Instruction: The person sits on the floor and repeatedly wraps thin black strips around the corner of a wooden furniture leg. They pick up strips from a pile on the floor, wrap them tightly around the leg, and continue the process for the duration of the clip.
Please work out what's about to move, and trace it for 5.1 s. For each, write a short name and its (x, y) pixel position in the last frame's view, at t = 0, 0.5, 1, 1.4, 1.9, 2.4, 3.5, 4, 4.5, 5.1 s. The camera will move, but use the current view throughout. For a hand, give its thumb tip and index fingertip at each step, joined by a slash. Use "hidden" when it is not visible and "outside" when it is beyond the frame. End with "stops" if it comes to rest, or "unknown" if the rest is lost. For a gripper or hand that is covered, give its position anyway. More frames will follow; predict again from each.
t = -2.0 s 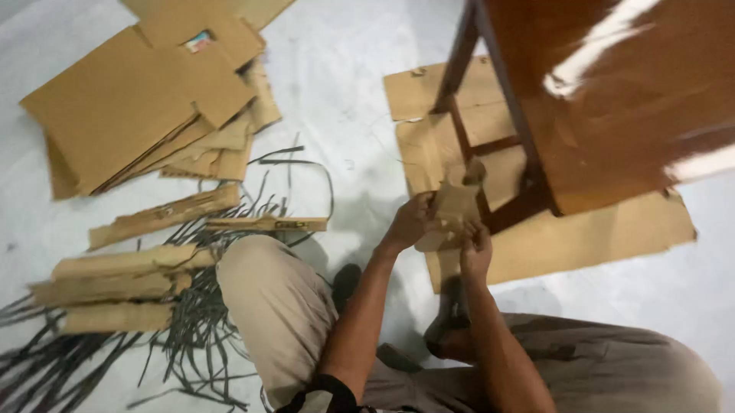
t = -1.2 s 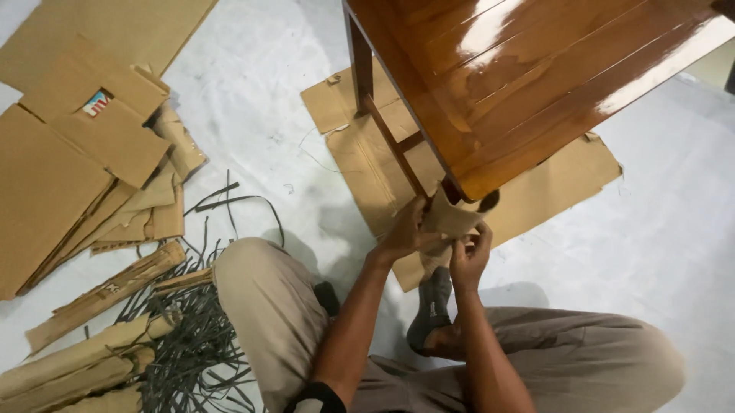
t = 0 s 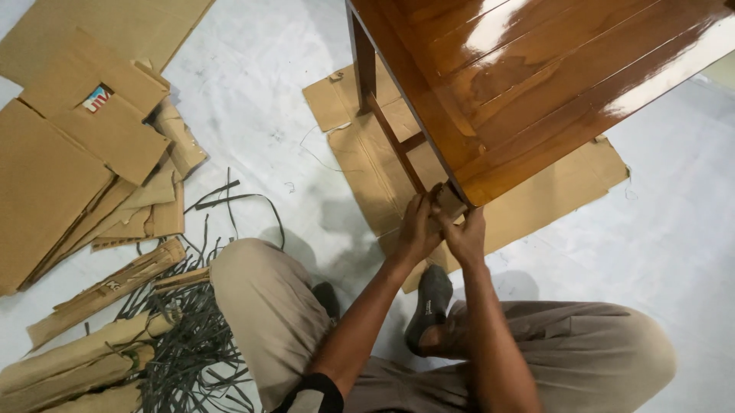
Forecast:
thin black tying strip: hidden hidden hidden hidden hidden hidden hidden hidden (362, 230) (404, 216)
tangled bunch of black strips: hidden hidden hidden hidden (232, 309) (215, 317) (277, 231) (285, 226) (290, 223) (290, 223)
small metal blade: hidden hidden hidden hidden (359, 272) (357, 268) (360, 265) (360, 259) (372, 263) hidden
left hand: (446, 233)/(441, 192) (437, 232)/(433, 193) (410, 232)/(399, 210) (368, 239)/(355, 228) (289, 277)/(269, 275) (240, 316)/(215, 303) (294, 243)/(288, 229) (320, 244)/(323, 233) (350, 240)/(351, 239) (401, 197)/(399, 188)
right hand: (438, 213)/(464, 188) (428, 210)/(449, 196) (429, 210)/(473, 193) (414, 252)/(433, 247) (353, 280)/(361, 264) (347, 278)/(357, 265) (353, 269)/(362, 259) (359, 262)/(359, 248) (369, 264)/(368, 252) (411, 224)/(407, 224)

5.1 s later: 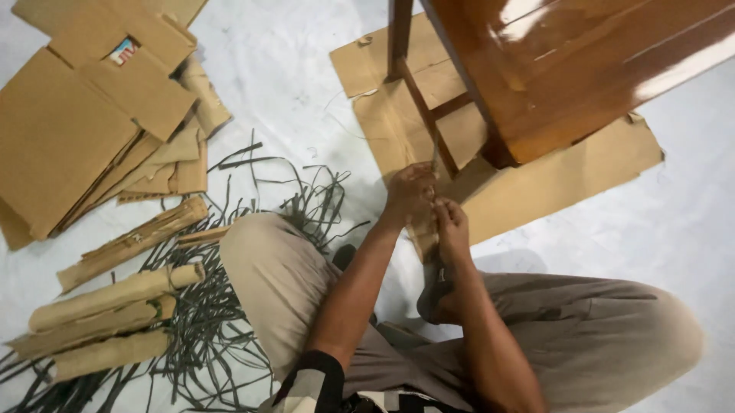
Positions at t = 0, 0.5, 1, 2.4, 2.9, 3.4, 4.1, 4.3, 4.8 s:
curled brown cardboard sleeve: (471, 180) (471, 180) (476, 175) (475, 172) (472, 174) (481, 167) stops
thin black tying strip: (433, 195) (497, 202) (526, 203) (486, 183) (453, 157) (476, 175) (482, 176) (485, 176) (475, 188)
left hand: (432, 176)/(429, 166) (440, 163)/(437, 155) (483, 186)/(467, 147) (467, 134)/(477, 134) (448, 144)/(449, 148) (473, 172)/(475, 176) (479, 176)/(477, 176) (478, 179)/(476, 177) (477, 186)/(473, 184)
right hand: (441, 203)/(436, 203) (505, 214)/(505, 221) (526, 211)/(521, 211) (469, 175)/(488, 161) (474, 177)/(495, 163) (475, 177)/(500, 153) (487, 176)/(500, 178) (497, 184)/(490, 187) (476, 205)/(469, 209)

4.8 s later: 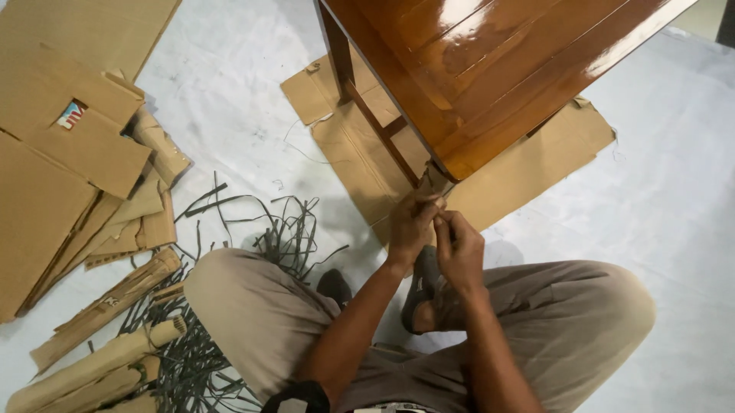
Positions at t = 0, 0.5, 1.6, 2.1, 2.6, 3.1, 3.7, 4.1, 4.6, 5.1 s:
thin black tying strip: (439, 202) (434, 201) (433, 194) (430, 193) (430, 193) (432, 185) (431, 193) (438, 187) (436, 185) (437, 193)
left hand: (441, 200)/(439, 197) (432, 206)/(434, 205) (426, 202)/(423, 199) (421, 191)/(424, 193) (421, 179)/(430, 189) (419, 179)/(430, 186) (431, 198)/(424, 198) (417, 193)/(419, 193) (414, 184)/(414, 190) (413, 187)/(416, 201)
right hand: (440, 220)/(434, 225) (437, 192)/(442, 204) (440, 198)/(435, 197) (436, 199)/(434, 201) (438, 199)/(436, 203) (440, 196)/(437, 193) (438, 201)/(438, 193) (470, 179)/(474, 172) (453, 192)/(455, 188) (451, 202)/(447, 200)

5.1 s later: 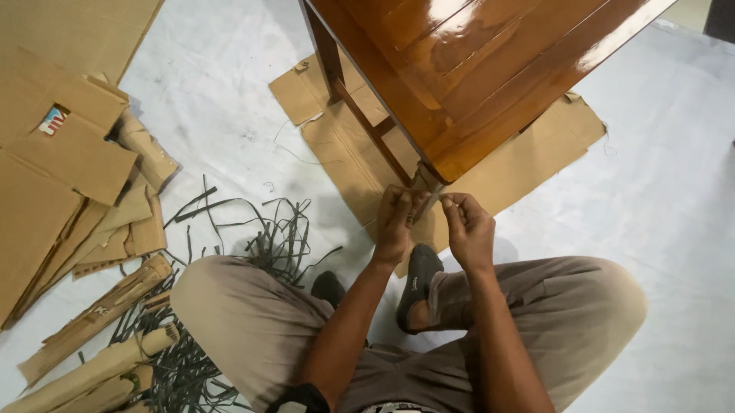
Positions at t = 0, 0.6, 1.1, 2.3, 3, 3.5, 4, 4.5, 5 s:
left hand: (407, 189)/(411, 203) (407, 177)/(412, 189) (426, 207)/(428, 206) (430, 192)/(427, 194) (427, 198)/(424, 195) (428, 192)/(423, 190) (430, 189)/(425, 185) stops
right hand: (446, 203)/(441, 201) (455, 194)/(452, 195) (434, 200)/(430, 191) (435, 200)/(436, 198) (433, 204)/(430, 196) (431, 202)/(432, 193) (442, 206)/(440, 208) (433, 211)/(430, 215) (430, 211)/(429, 215)

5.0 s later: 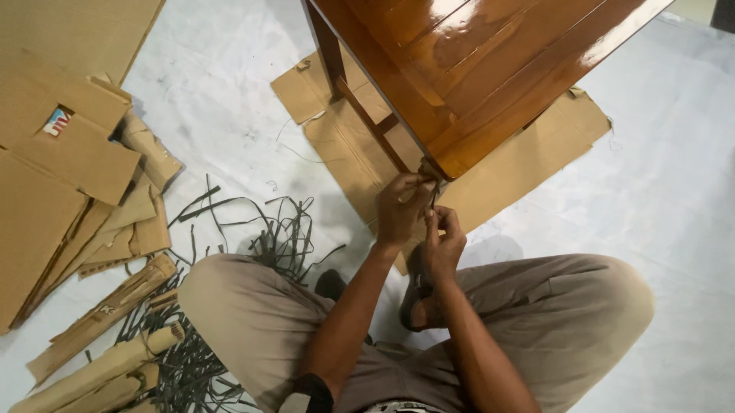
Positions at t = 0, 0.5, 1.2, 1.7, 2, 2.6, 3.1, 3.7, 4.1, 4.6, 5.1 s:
thin black tying strip: hidden hidden hidden (314, 226) (326, 217) (383, 219) (386, 224) (410, 225) (455, 211) (467, 219) (452, 182)
small metal blade: (432, 212) (420, 229) (387, 259) (389, 261) (387, 259) hidden hidden hidden hidden hidden hidden
left hand: (432, 185)/(428, 181) (398, 199)/(400, 192) (347, 244)/(346, 245) (318, 240)/(310, 234) (322, 225)/(321, 226) (378, 232)/(374, 230) (368, 231)/(362, 221) (404, 211)/(406, 207) (394, 196)/(395, 196) (410, 181)/(418, 156) (410, 176)/(412, 176)
right hand: (430, 211)/(429, 214) (414, 226)/(420, 226) (385, 262)/(389, 258) (388, 268)/(391, 263) (389, 264)/(390, 260) (393, 221)/(393, 225) (403, 215)/(400, 226) (410, 226)/(411, 231) (465, 216)/(469, 223) (464, 170)/(465, 175) (457, 171)/(461, 183)

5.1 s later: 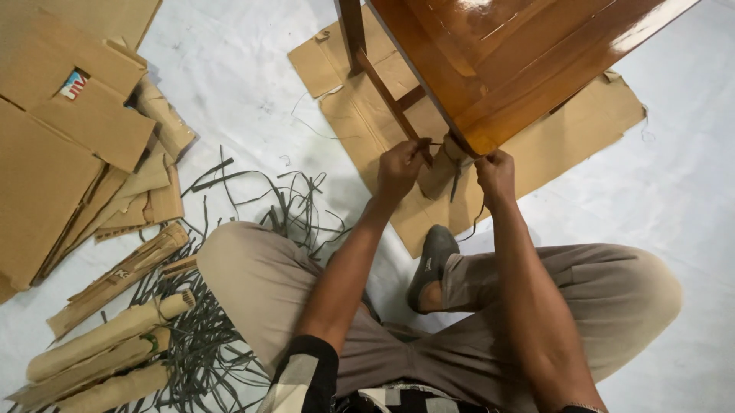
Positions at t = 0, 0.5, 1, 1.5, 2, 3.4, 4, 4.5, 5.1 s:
thin black tying strip: (471, 161) (469, 166) (459, 174) (452, 194) (462, 188) (443, 199) (443, 201) (437, 188) (438, 183)
left hand: (428, 152)/(430, 152) (414, 159)/(413, 159) (430, 180)/(430, 182) (441, 188)/(436, 185) (443, 189)/(440, 190) (447, 191)/(442, 192) (445, 194)/(439, 193) (437, 200)/(439, 192) (433, 190)/(431, 188)
right hand: (475, 150)/(479, 163) (476, 166)/(473, 175) (482, 171)/(478, 165) (462, 182)/(463, 182) (466, 185)/(462, 192) (448, 198)/(447, 196) (457, 195)/(454, 188) (440, 183)/(443, 188) (438, 189)/(441, 186)

